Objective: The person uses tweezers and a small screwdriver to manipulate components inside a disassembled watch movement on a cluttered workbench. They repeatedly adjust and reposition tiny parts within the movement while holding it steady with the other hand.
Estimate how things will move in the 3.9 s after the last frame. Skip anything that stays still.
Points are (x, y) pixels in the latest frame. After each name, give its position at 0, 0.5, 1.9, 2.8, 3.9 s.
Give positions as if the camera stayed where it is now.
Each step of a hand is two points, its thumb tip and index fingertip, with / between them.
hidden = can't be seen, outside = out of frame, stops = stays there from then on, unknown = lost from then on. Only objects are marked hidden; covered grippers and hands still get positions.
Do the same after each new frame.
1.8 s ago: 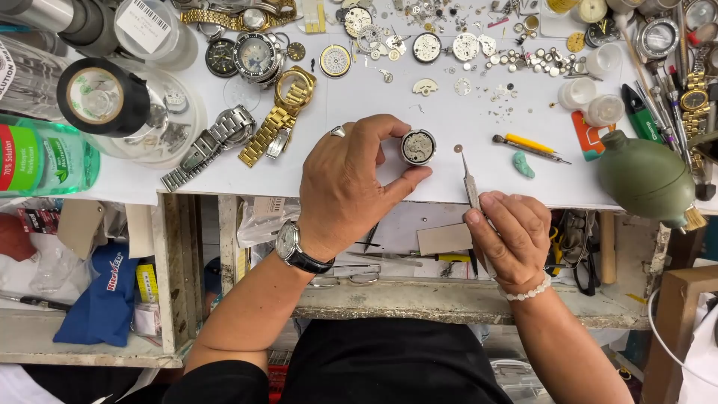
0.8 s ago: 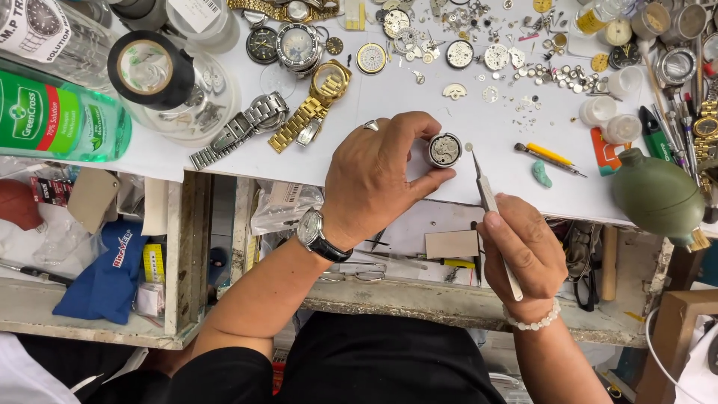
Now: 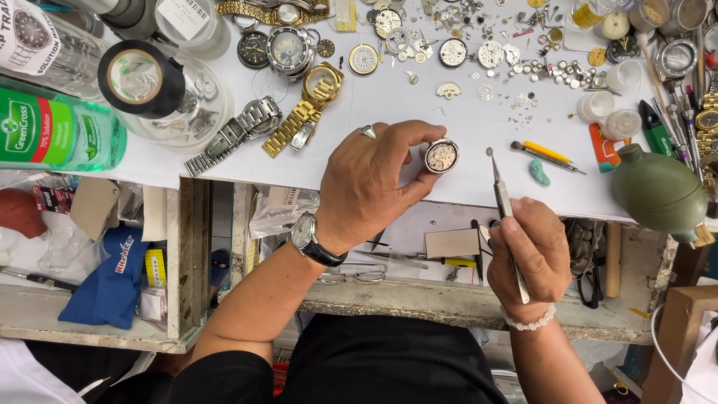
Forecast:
metal tweezers: (509, 228) (499, 232) (500, 232) (501, 231) (495, 228)
tiny gear wheel: (489, 151) (473, 154) (473, 156) (471, 153) (459, 150)
left hand: (431, 164)/(433, 133) (439, 163)/(423, 137) (424, 168)/(428, 133) (437, 171)/(426, 100) (437, 172)/(421, 92)
right hand: (501, 232)/(506, 224) (491, 234)/(496, 231) (492, 231)/(495, 227) (492, 231)/(496, 227) (490, 226)/(490, 223)

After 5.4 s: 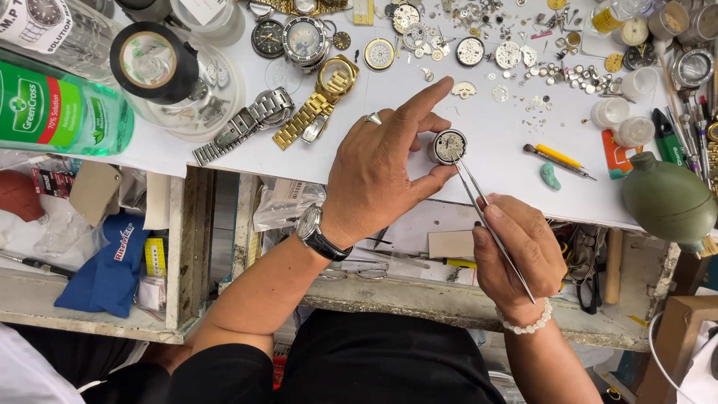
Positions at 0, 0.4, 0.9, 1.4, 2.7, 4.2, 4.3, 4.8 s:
metal tweezers: (495, 230) (492, 230) (496, 230) (496, 237) (492, 236) (496, 231) (510, 228) (498, 230)
right hand: (482, 229)/(491, 214) (480, 227)/(486, 214) (483, 224)/(490, 210) (477, 226)/(494, 215) (482, 227)/(489, 225) (489, 228)/(489, 223) (499, 222)/(503, 220) (491, 224)/(489, 221)

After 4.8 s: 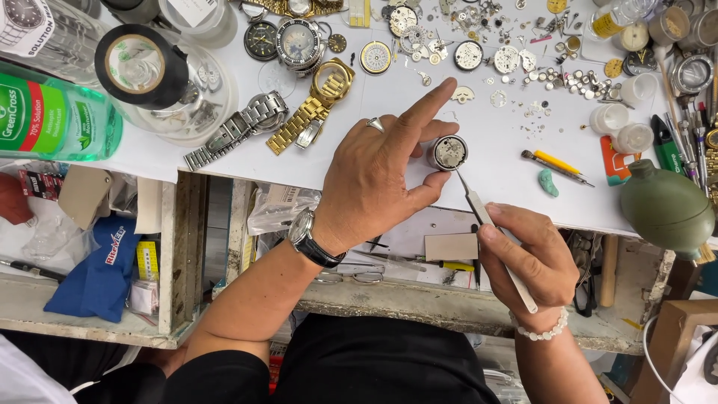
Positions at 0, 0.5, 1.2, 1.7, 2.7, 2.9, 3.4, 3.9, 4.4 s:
metal tweezers: (496, 240) (496, 237) (501, 237) (494, 236) (469, 242) (482, 241) (505, 247) (494, 240) (478, 244)
left hand: (442, 174)/(445, 91) (432, 174)/(447, 90) (433, 175)/(447, 92) (432, 174)/(448, 91) (456, 177)/(440, 96) (463, 181)/(443, 96) (456, 181)/(449, 95) (454, 177)/(450, 94) (453, 175)/(449, 97)
right hand: (488, 233)/(487, 231) (486, 232)/(486, 227) (484, 227)/(496, 215) (479, 228)/(491, 218) (458, 232)/(471, 225) (471, 236)/(488, 225) (488, 231)/(503, 220) (476, 223)/(489, 214) (463, 224)/(474, 218)

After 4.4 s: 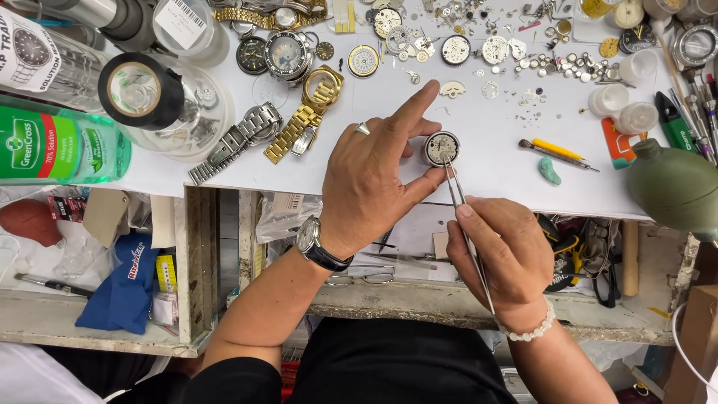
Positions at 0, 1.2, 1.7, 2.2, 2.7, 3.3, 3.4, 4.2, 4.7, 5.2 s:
metal tweezers: (471, 238) (493, 233) (498, 233) (481, 237) (481, 238) (483, 238) (484, 238) (504, 235) (503, 237) (498, 238)
watch movement in round holder: (442, 148) (440, 149) (436, 150) (437, 155) (438, 156) (436, 158) (436, 158) (438, 165) (440, 163) (434, 159)
tiny gear wheel: hidden hidden (459, 156) (453, 158) (453, 162) (456, 158) (457, 158) (480, 152) (478, 156) (471, 157)
left hand: (445, 171)/(428, 94) (451, 173)/(424, 95) (450, 170)/(422, 95) (458, 170)/(426, 102) (459, 171)/(426, 104) (464, 171)/(423, 102) (464, 171)/(425, 103) (450, 177)/(429, 106) (456, 177)/(426, 111) (457, 176)/(419, 100)
right hand: (457, 219)/(464, 212) (480, 219)/(482, 216) (487, 227)/(490, 221) (473, 228)/(475, 227) (473, 233)/(474, 226) (476, 226)/(480, 224) (476, 226)/(479, 224) (496, 225)/(501, 222) (494, 226)/(499, 224) (490, 227)/(494, 226)

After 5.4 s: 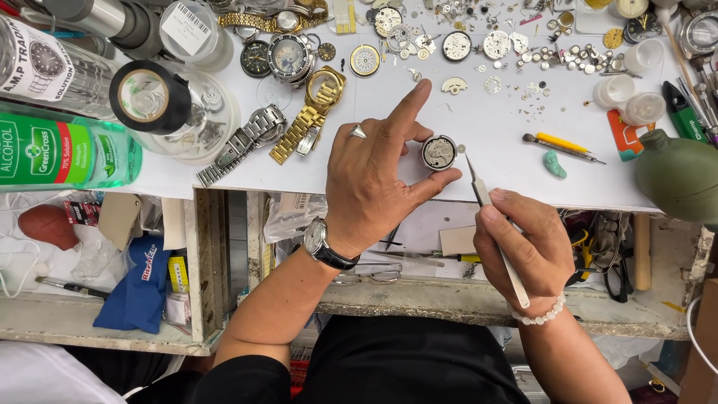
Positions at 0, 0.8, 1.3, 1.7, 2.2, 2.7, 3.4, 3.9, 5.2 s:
metal tweezers: (495, 229) (479, 234) (472, 235) (516, 235) (503, 224) (497, 221) (491, 222) (491, 222) (455, 232)
left hand: (463, 170)/(420, 95) (469, 169)/(421, 93) (467, 176)/(421, 89) (451, 157)/(419, 87) (434, 165)/(417, 82) (434, 162)/(416, 82) (433, 161)/(412, 84) (432, 163)/(413, 84) (439, 163)/(413, 86)
right hand: (486, 218)/(489, 215) (473, 215)/(471, 212) (466, 216)/(463, 212) (494, 223)/(513, 201) (485, 214)/(490, 206) (482, 215)/(483, 205) (476, 212)/(478, 206) (475, 212)/(480, 204) (445, 213)/(448, 204)

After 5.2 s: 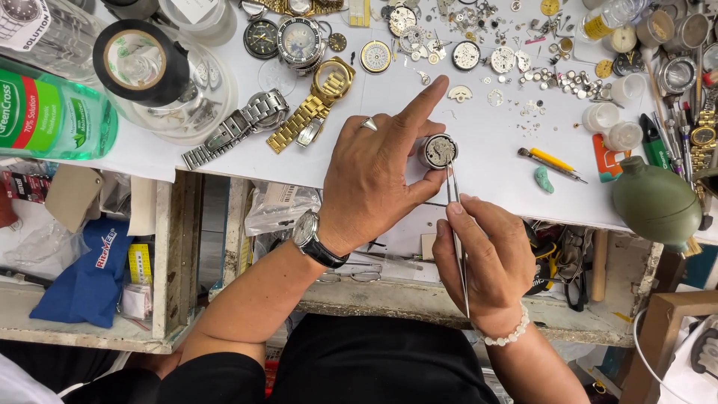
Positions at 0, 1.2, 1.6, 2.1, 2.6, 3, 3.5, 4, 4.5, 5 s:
metal tweezers: (458, 238) (465, 236) (459, 238) (553, 215) (549, 212) (579, 208) (573, 201) (527, 228) (497, 229) (494, 228)
left hand: (441, 169)/(436, 89) (435, 168)/(436, 89) (437, 169)/(435, 89) (447, 174)/(440, 84) (456, 168)/(444, 83) (452, 167)/(438, 86) stops
right hand: (448, 218)/(454, 209) (452, 220)/(459, 212) (448, 219)/(455, 213) (538, 196)/(567, 187) (534, 194)/(552, 182) (563, 185)/(582, 180) (558, 180)/(577, 174) (503, 228)/(517, 218) (481, 219)/(495, 204) (477, 219)/(490, 205)

